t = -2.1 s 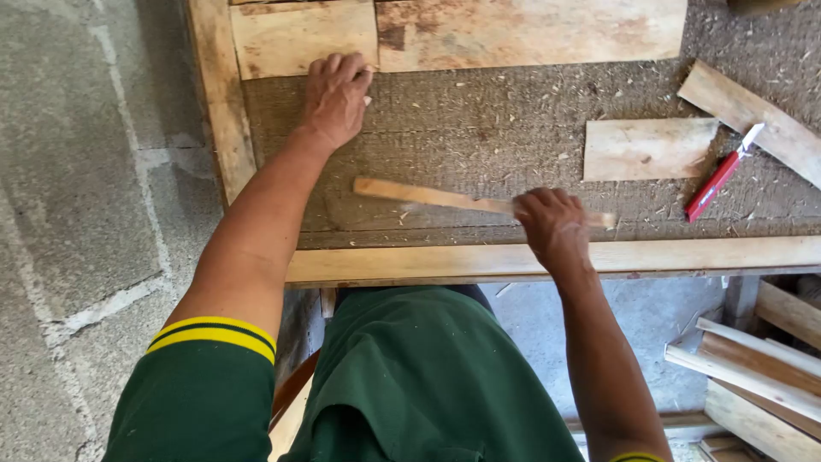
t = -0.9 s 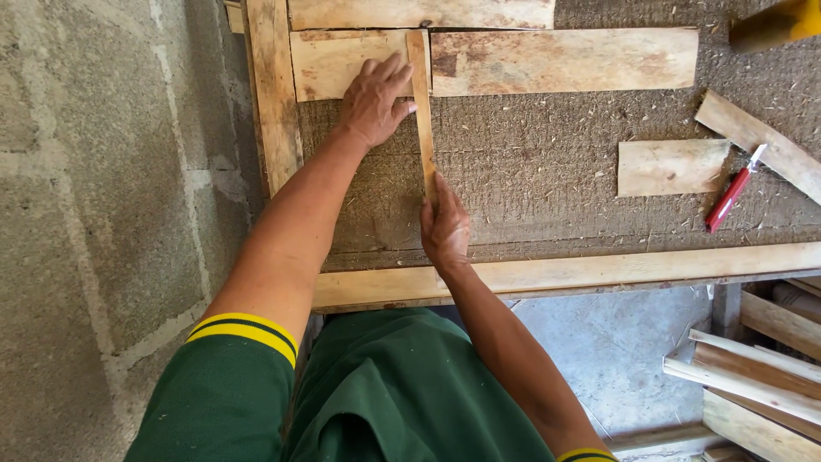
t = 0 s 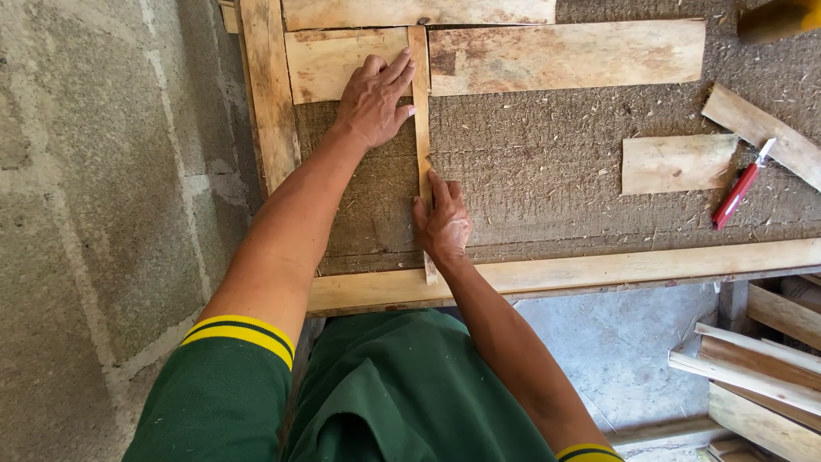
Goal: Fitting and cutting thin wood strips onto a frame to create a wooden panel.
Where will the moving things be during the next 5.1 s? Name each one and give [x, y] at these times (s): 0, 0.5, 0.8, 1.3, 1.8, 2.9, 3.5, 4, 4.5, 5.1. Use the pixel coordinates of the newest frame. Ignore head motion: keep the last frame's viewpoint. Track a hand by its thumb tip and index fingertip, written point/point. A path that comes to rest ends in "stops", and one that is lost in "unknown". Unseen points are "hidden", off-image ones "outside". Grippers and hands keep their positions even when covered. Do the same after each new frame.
red utility knife: [743, 186] [743, 186] [743, 186] [743, 186] [743, 186] [743, 186] [743, 186] [743, 186] [742, 180] [608, 149]
left hand: [412, 110]/[411, 61] [389, 99]/[411, 55] [403, 102]/[402, 39] [414, 107]/[411, 55] [418, 109]/[415, 55] [414, 110]/[411, 54] [414, 114]/[408, 58] [412, 120]/[410, 68] [411, 120]/[407, 61] [409, 118]/[410, 55]
right hand: [419, 200]/[434, 172] [424, 202]/[436, 174] [432, 203]/[435, 178] [419, 202]/[435, 171] [420, 198]/[435, 169] [419, 199]/[434, 170] [419, 201]/[435, 169] [564, 196]/[579, 183] [704, 202]/[731, 201] [585, 170]/[585, 163]

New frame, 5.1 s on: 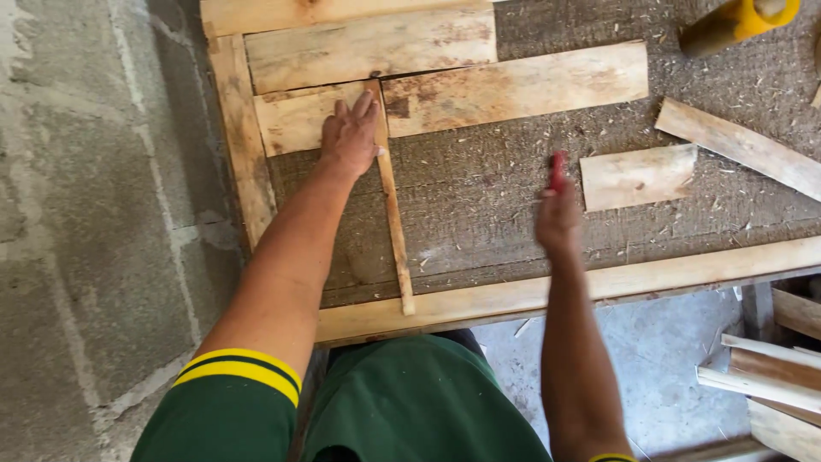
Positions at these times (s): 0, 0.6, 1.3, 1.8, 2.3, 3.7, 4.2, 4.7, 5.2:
red utility knife: [558, 171] [373, 117] [372, 117] [366, 118] [368, 124] [377, 156] [391, 125] [369, 111] [371, 121]
long veneer strip with dark-stained end: [516, 89] [516, 89] [516, 89] [516, 89] [516, 89] [516, 89] [514, 90] [494, 81] [494, 81]
left hand: [376, 156]/[371, 100] [366, 139]/[374, 104] [360, 135]/[373, 104] [364, 136]/[371, 105] [361, 138]/[369, 107] [359, 146]/[372, 103] [356, 137]/[372, 103] [361, 149]/[368, 107] [370, 158]/[370, 106]
right hand: [549, 190]/[549, 184] [390, 145]/[393, 109] [394, 141]/[398, 112] [393, 137]/[389, 113] [398, 142]/[391, 122] [410, 178]/[400, 159] [419, 158]/[413, 128] [394, 134]/[392, 105] [399, 140]/[393, 119]

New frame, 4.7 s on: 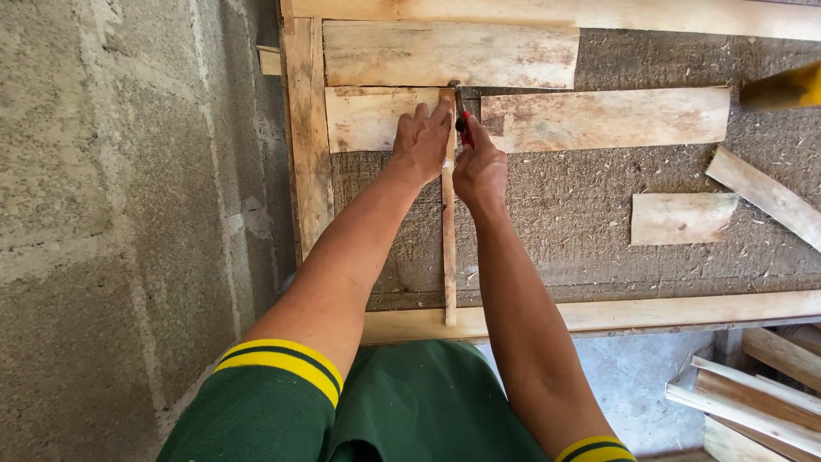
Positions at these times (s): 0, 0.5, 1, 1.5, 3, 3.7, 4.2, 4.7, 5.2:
red utility knife: [463, 124] [467, 137] [464, 157] [459, 180] [470, 115] [467, 137] [467, 121] [465, 129] [463, 133]
right hand: [472, 146]/[472, 115] [479, 154]/[473, 130] [479, 177]/[471, 154] [475, 196]/[464, 176] [482, 138]/[478, 113] [481, 157]/[473, 131] [479, 143]/[474, 116] [475, 149]/[476, 118] [476, 150]/[470, 124]

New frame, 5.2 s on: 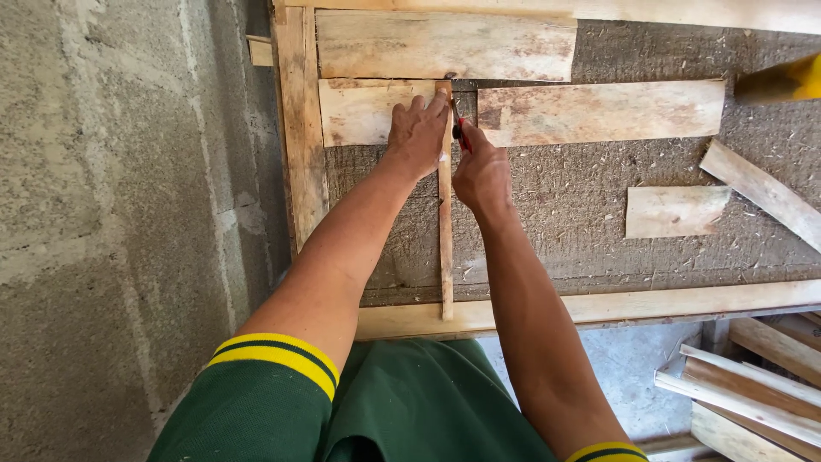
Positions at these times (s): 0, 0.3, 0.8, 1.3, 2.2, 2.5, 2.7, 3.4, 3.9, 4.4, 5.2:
narrow wooden stick: [445, 200] [446, 200] [444, 204] [445, 202] [443, 203] [442, 202] [441, 199] [441, 208] [441, 210] [500, 216] [571, 235]
red utility knife: [459, 131] [460, 150] [457, 174] [465, 148] [466, 143] [454, 115] [452, 120] [454, 196] [467, 213] [507, 232] [568, 212]
left hand: [431, 157]/[439, 106] [425, 152]/[441, 107] [435, 159]/[442, 105] [418, 145]/[440, 106] [422, 147]/[439, 104] [421, 149]/[433, 109] [422, 151]/[435, 106] [424, 160]/[437, 107] [417, 161]/[419, 124] [435, 163]/[434, 134] [443, 147]/[440, 143]
right hand: [473, 149]/[466, 122] [473, 169]/[465, 146] [463, 188]/[456, 167] [478, 167]/[471, 142] [478, 166]/[474, 139] [464, 138]/[466, 110] [464, 142]/[461, 115] [470, 213]/[461, 195] [435, 249]/[450, 227] [475, 255]/[482, 243] [546, 228]/[541, 222]

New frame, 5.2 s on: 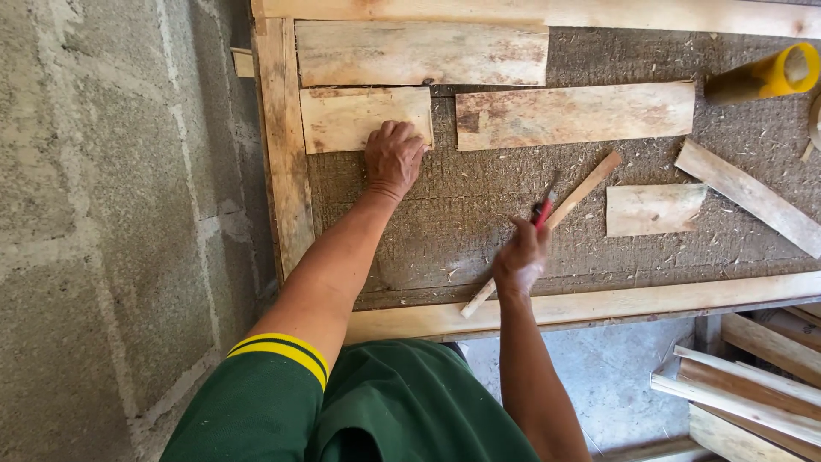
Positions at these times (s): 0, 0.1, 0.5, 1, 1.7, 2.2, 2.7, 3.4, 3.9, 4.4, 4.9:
red utility knife: [544, 209] [515, 176] [444, 156] [436, 169] [428, 168] [436, 171] [435, 170] [431, 171] [434, 169] [438, 229] [422, 231]
left hand: [422, 147]/[418, 143] [423, 145]/[420, 142] [423, 145]/[419, 146] [424, 145]/[418, 148] [414, 150]/[413, 153] [410, 149]/[410, 157] [412, 139]/[415, 138] [410, 148]/[406, 158] [409, 146]/[408, 157] [366, 134]/[371, 135] [317, 151]/[309, 127]
right hand: [523, 225]/[519, 219] [493, 203]/[488, 194] [455, 190]/[456, 159] [450, 211]/[448, 174] [440, 215]/[433, 166] [450, 211]/[441, 173] [451, 221]/[436, 179] [441, 204]/[440, 168] [446, 191]/[444, 162] [458, 240]/[458, 230] [415, 159]/[415, 128]

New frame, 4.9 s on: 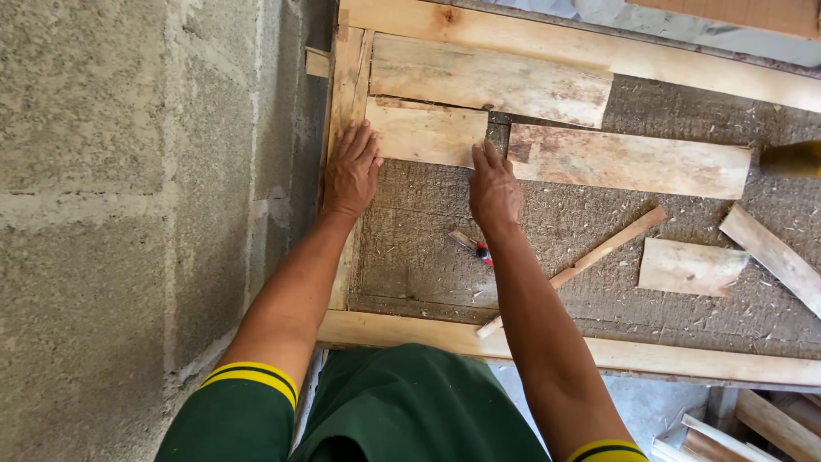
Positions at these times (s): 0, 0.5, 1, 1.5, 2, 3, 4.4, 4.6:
left hand: [378, 156]/[375, 132] [373, 155]/[374, 131] [375, 153]/[374, 130] [384, 157]/[377, 133] [385, 158]/[378, 133] [390, 158]/[381, 133] [506, 143]/[491, 104] [504, 143]/[499, 107]
right hand: [470, 178]/[475, 148] [484, 158]/[484, 161] [539, 182]/[552, 140] [556, 186]/[552, 137] [542, 180]/[537, 128] [544, 190]/[542, 149] [623, 192]/[629, 131] [622, 192]/[630, 131]

